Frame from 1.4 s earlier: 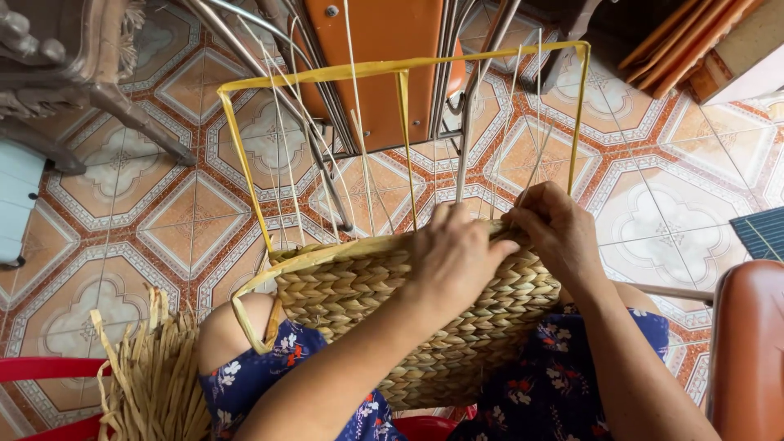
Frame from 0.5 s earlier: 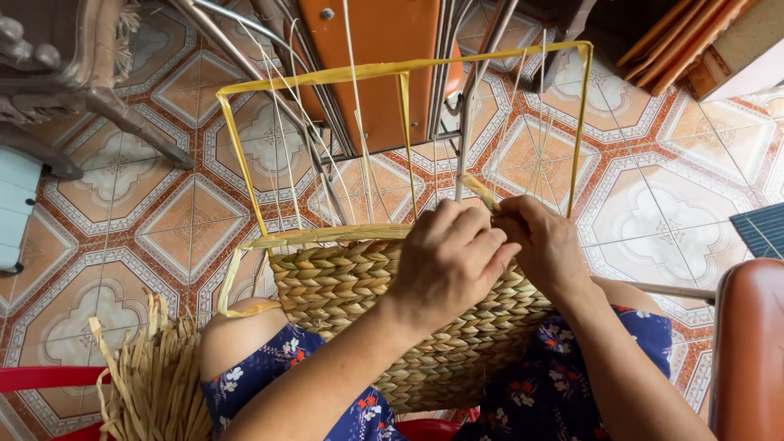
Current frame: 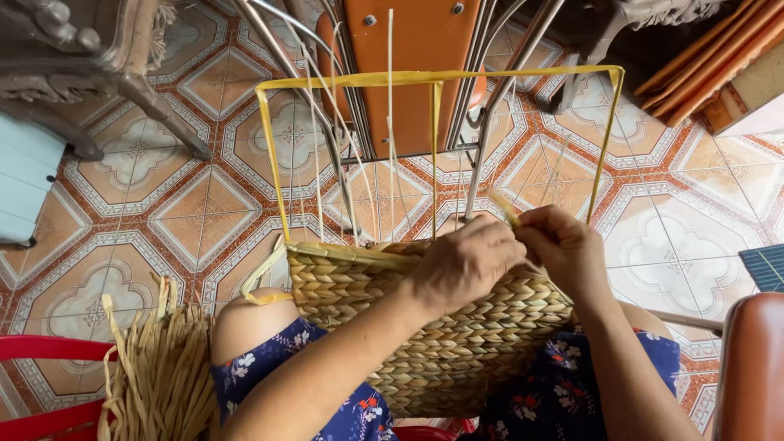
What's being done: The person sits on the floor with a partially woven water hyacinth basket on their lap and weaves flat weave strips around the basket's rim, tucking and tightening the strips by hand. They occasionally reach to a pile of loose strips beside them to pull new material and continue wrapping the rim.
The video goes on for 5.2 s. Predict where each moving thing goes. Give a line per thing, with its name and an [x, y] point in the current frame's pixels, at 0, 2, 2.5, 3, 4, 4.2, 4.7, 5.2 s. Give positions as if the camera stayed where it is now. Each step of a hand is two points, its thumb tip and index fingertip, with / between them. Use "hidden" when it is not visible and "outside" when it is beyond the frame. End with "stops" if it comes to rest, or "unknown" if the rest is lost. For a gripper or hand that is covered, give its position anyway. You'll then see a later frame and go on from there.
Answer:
long flat water hyacinth strip: [361, 256] hidden hidden hidden [383, 343] [381, 345] [387, 339] [394, 339]
short water hyacinth piece: [505, 208] [115, 261] [156, 283] hidden hidden hidden hidden hidden
left hand: [519, 254]/[516, 251] [118, 279]/[122, 284] [149, 293]/[153, 297] [199, 207]/[221, 195] [464, 257]/[475, 275] [461, 262]/[465, 283] [477, 269]/[465, 233] [475, 240]/[473, 229]

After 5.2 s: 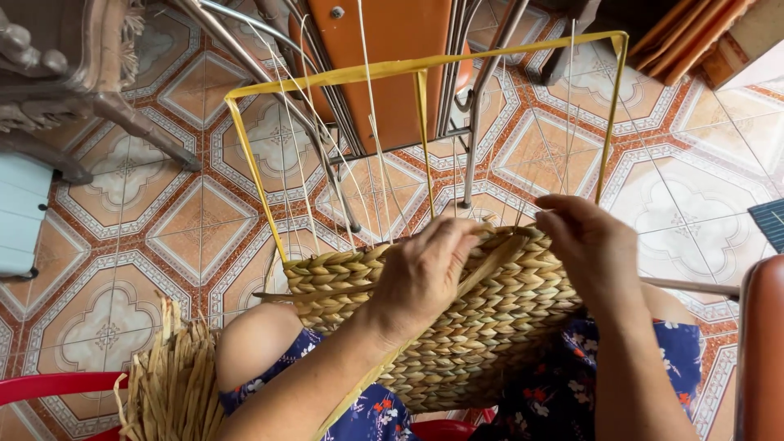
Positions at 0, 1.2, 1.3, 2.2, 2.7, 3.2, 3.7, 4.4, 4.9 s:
long flat water hyacinth strip: [398, 352] [405, 360] [397, 340] [331, 174] [334, 231] [322, 275] [321, 277] [360, 260] [310, 315]
left hand: [474, 238]/[470, 226] [496, 233]/[492, 230] [500, 255]/[492, 231] [477, 223]/[478, 224] [479, 235]/[486, 209] [433, 246]/[418, 240] [437, 242]/[443, 227] [480, 212]/[479, 210] [447, 248]/[452, 218]
right hand: [541, 214]/[538, 200] [515, 219]/[516, 217] [512, 207]/[514, 207] [503, 220]/[505, 206] [498, 214]/[493, 211] [495, 214]/[499, 210] [487, 242]/[483, 218] [495, 218]/[493, 214] [471, 224]/[463, 215]

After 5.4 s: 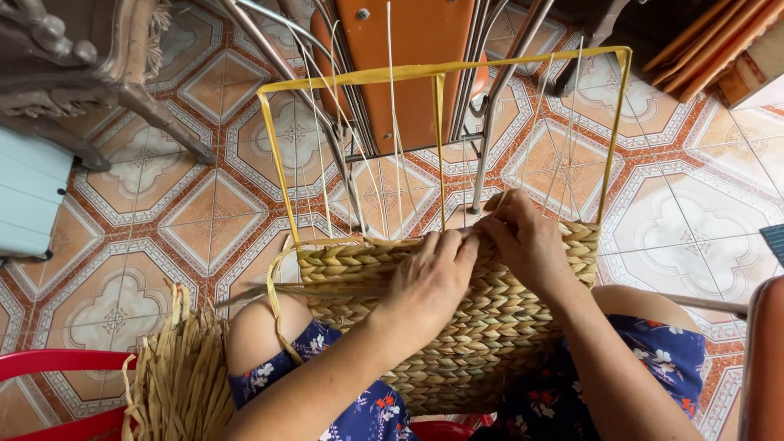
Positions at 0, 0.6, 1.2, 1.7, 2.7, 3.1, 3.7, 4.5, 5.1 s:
partly woven water hyacinth panel on yellow frame: [447, 257] [451, 258] [451, 255] [453, 253] [450, 257] [454, 256] [452, 259] [453, 253] [435, 233]
long flat water hyacinth strip: [343, 288] [344, 201] [367, 323] [316, 277] [283, 280] [291, 290] [296, 259] [325, 250] [328, 243]
left hand: [467, 276]/[471, 229] [468, 239]/[456, 226] [481, 263]/[490, 242] [434, 251]/[415, 221] [468, 319]/[448, 284] [432, 202]/[425, 162] [422, 232]/[423, 235] [255, 247]/[276, 221] [238, 251]/[255, 222]
right hand: [491, 220]/[499, 208] [475, 229]/[479, 220] [473, 229]/[466, 217] [475, 227]/[476, 218] [461, 222]/[466, 214] [455, 211]/[461, 214] [478, 227]/[466, 210] [605, 211]/[583, 215] [591, 180]/[573, 190]

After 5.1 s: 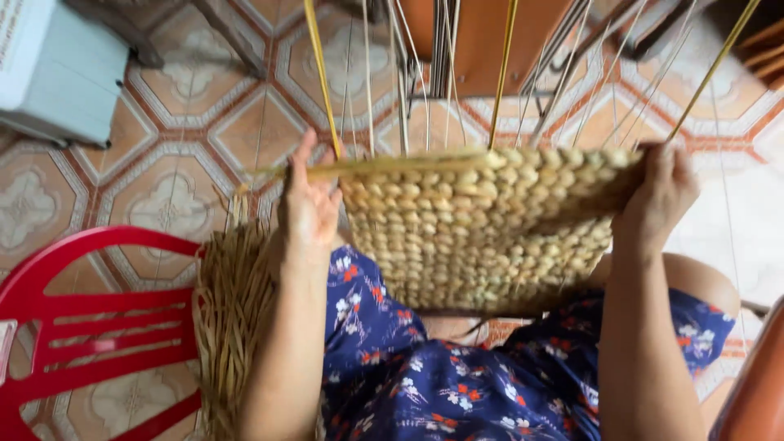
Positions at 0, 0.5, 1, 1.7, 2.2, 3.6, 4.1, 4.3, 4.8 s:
partly woven water hyacinth panel on yellow frame: [490, 172] [492, 169] [496, 170] [495, 178] [481, 173] [505, 157] [508, 155] [509, 153] [514, 157]
long flat water hyacinth strip: [380, 164] [372, 165] [377, 164] [389, 167] [389, 167] [384, 163] [383, 134] [425, 105] [396, 100]
left hand: [295, 155]/[311, 131] [319, 154]/[340, 144] [323, 155]/[343, 146] [234, 49]/[207, 36] [361, 6]/[377, 14] [487, 167]/[478, 143] [475, 142]/[485, 126] [495, 149]/[483, 133] [492, 120]/[508, 114]
right hand: [668, 142]/[643, 151] [649, 148]/[631, 150] [646, 147]/[628, 149] [708, 53]/[670, 49] outside/[624, 15] [545, 139]/[534, 130] [494, 150]/[491, 134] [499, 140]/[503, 130] [508, 145]/[496, 138]

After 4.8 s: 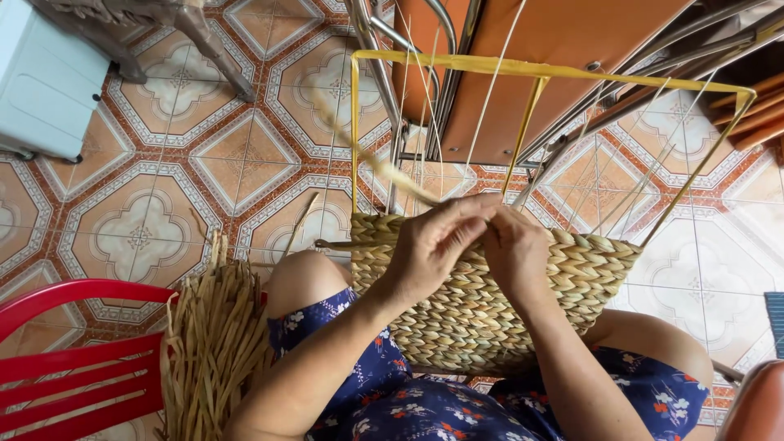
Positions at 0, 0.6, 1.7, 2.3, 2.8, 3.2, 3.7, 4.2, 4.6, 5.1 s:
partly woven water hyacinth panel on yellow frame: [495, 243] [488, 244] [482, 237] [485, 240] [482, 235] [482, 237] [486, 235] [480, 239] [481, 235] [478, 232]
long flat water hyacinth strip: [380, 165] [364, 211] hidden hidden hidden hidden hidden hidden hidden hidden
left hand: [475, 217]/[490, 209] [434, 232]/[434, 211] [438, 225]/[439, 185] [399, 237]/[426, 209] [430, 212]/[423, 203] [414, 186]/[436, 187] [392, 222]/[382, 216] [397, 226]/[390, 223] [416, 212]/[413, 212] [409, 232]/[403, 209]
right hand: [489, 223]/[477, 216] [502, 214]/[499, 205] [458, 213]/[454, 208] [474, 209]/[476, 203] [443, 209]/[449, 203] [450, 205]/[447, 203] [440, 203]/[445, 199] [418, 228]/[419, 209] [431, 208]/[438, 205] [428, 211]/[423, 211]

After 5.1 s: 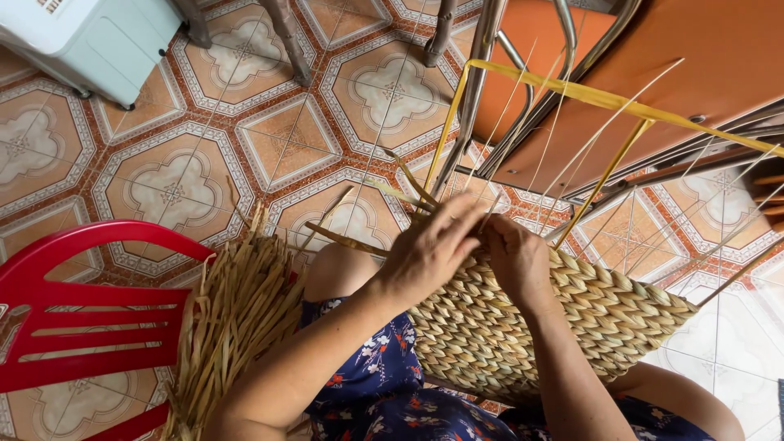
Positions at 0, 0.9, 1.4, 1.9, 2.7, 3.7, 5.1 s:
partly woven water hyacinth panel on yellow frame: [545, 260] [547, 266] [550, 263] [544, 260] [547, 273] stops
dried water hyacinth strip: hidden hidden [249, 246] [251, 229] [448, 216] [474, 252] [436, 229]
left hand: [480, 244]/[479, 221] [232, 245]/[231, 241] [264, 265]/[256, 259] [253, 245]/[254, 245] [444, 220]/[449, 216] [467, 249]/[469, 236] [440, 242]/[440, 228]
right hand: [490, 226]/[483, 226] [506, 219]/[509, 223] [511, 219]/[514, 224] [497, 218]/[505, 220] [485, 239]/[493, 238] [500, 258]/[506, 255] [459, 254]/[463, 239]

